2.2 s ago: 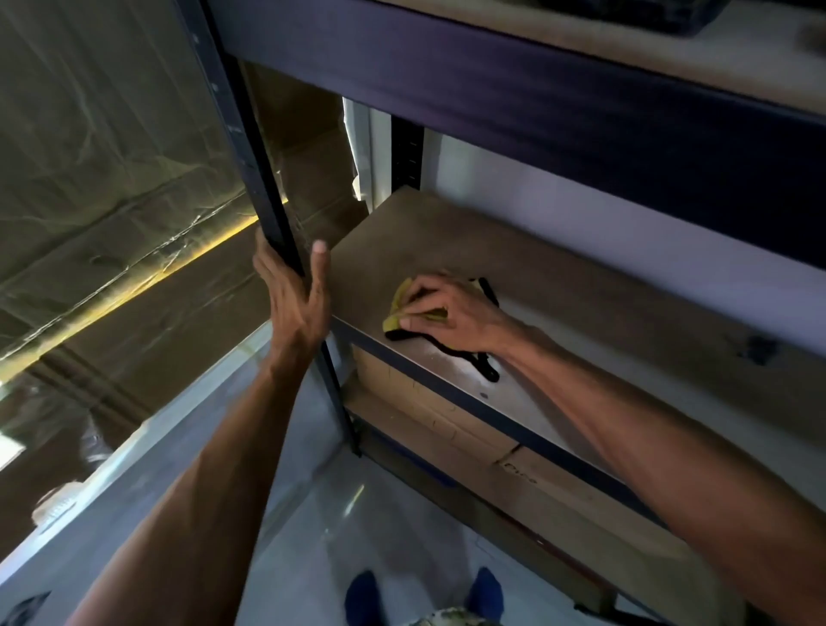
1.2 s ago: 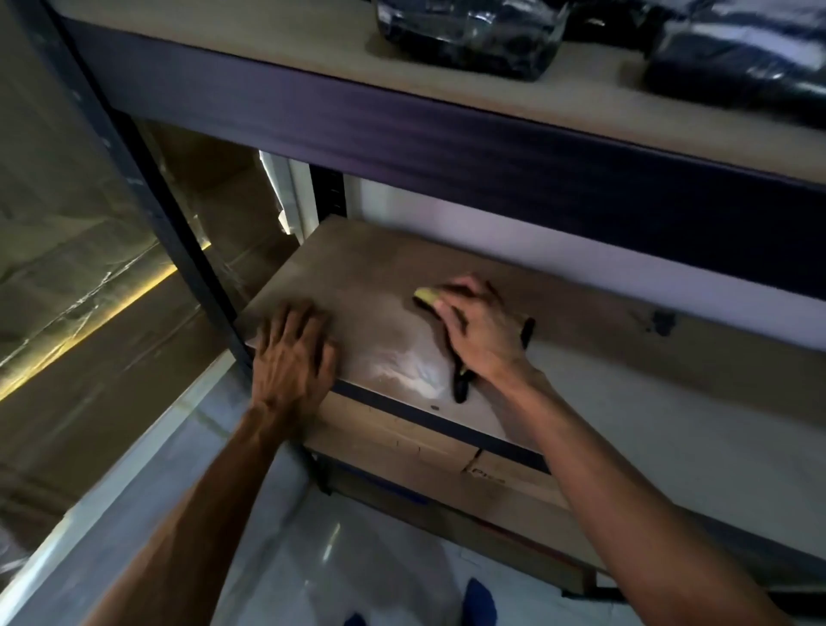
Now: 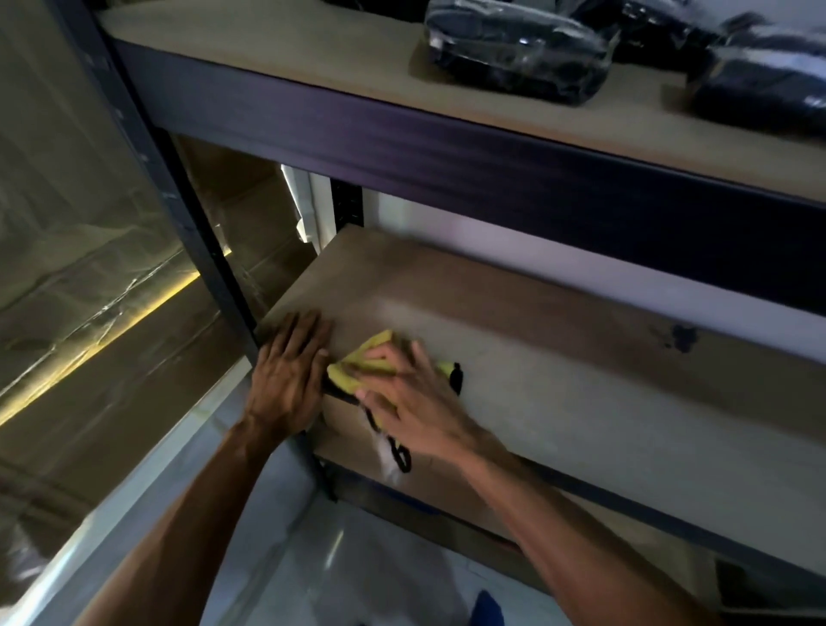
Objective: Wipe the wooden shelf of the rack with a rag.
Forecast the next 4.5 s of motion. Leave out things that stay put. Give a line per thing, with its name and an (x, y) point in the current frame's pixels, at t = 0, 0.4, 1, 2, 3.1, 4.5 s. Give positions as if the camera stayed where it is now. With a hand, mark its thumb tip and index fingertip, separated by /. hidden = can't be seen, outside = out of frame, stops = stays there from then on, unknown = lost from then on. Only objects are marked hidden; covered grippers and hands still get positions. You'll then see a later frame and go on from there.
yellow rag with black trim: (387, 377) (432, 342) (393, 386) (452, 358) (427, 464) (526, 489)
left hand: (325, 351)/(323, 318) (328, 356)/(326, 318) (327, 354)/(330, 322) (335, 364)/(340, 327) (355, 386)/(353, 350) (453, 400)/(450, 368)
right hand: (362, 389)/(347, 368) (415, 333)/(405, 320) (374, 384)/(358, 370) (427, 360)/(423, 341) (404, 452)/(400, 444) (501, 491)/(490, 471)

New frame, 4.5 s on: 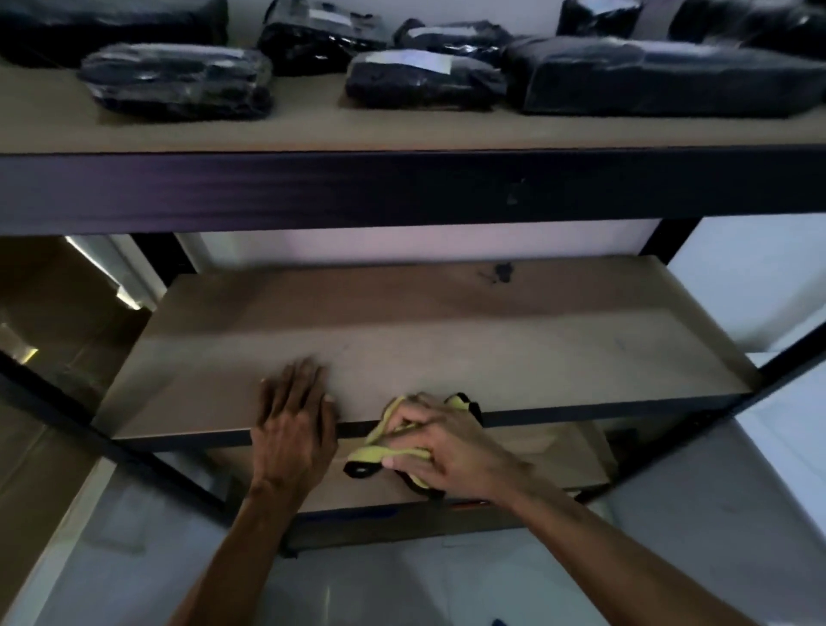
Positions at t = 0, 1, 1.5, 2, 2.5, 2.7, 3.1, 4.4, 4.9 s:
yellow rag with black trim: (407, 441) (546, 349) (521, 426) (602, 389) (712, 376) (690, 399) (761, 438) (471, 427) (330, 439)
left hand: (327, 397)/(319, 371) (423, 399)/(413, 366) (439, 401)/(427, 368) (520, 401)/(514, 373) (595, 396)/(590, 369) (615, 390)/(614, 365) (627, 381)/(642, 360) (411, 384)/(441, 366) (255, 408)/(283, 376)
right hand: (385, 453)/(375, 442) (530, 334)/(520, 326) (506, 439)/(489, 421) (588, 401)/(572, 388) (692, 362)/(686, 356) (678, 400)/(661, 384) (789, 440)/(773, 434) (473, 425)/(479, 422) (325, 434)/(331, 433)

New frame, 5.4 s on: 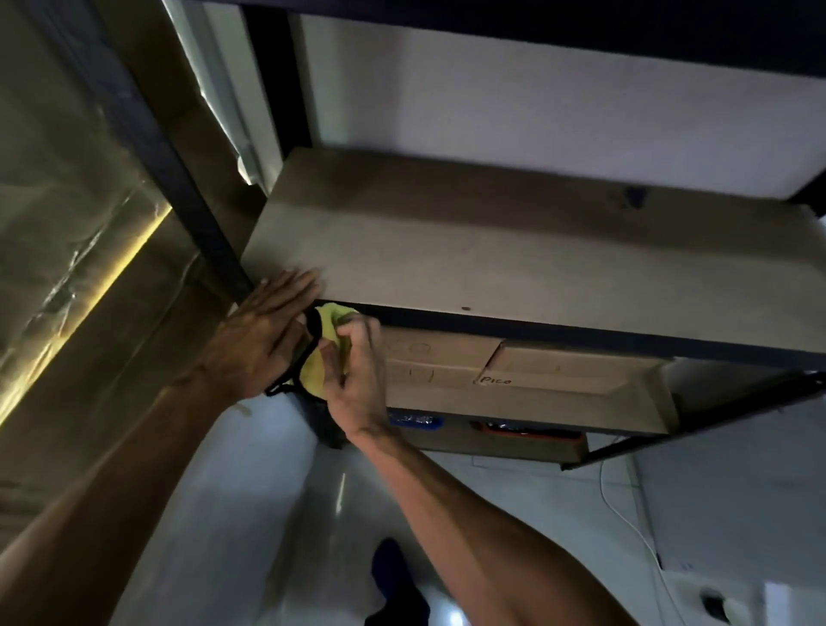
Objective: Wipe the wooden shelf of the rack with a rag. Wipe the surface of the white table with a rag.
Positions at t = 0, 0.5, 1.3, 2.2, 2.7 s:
yellow rag with black trim: (323, 351) (429, 403) outside outside outside
left hand: (302, 316)/(314, 282) (388, 411)/(372, 386) (761, 541)/(738, 499) outside outside
right hand: (328, 336)/(334, 334) (428, 378)/(431, 366) outside outside outside

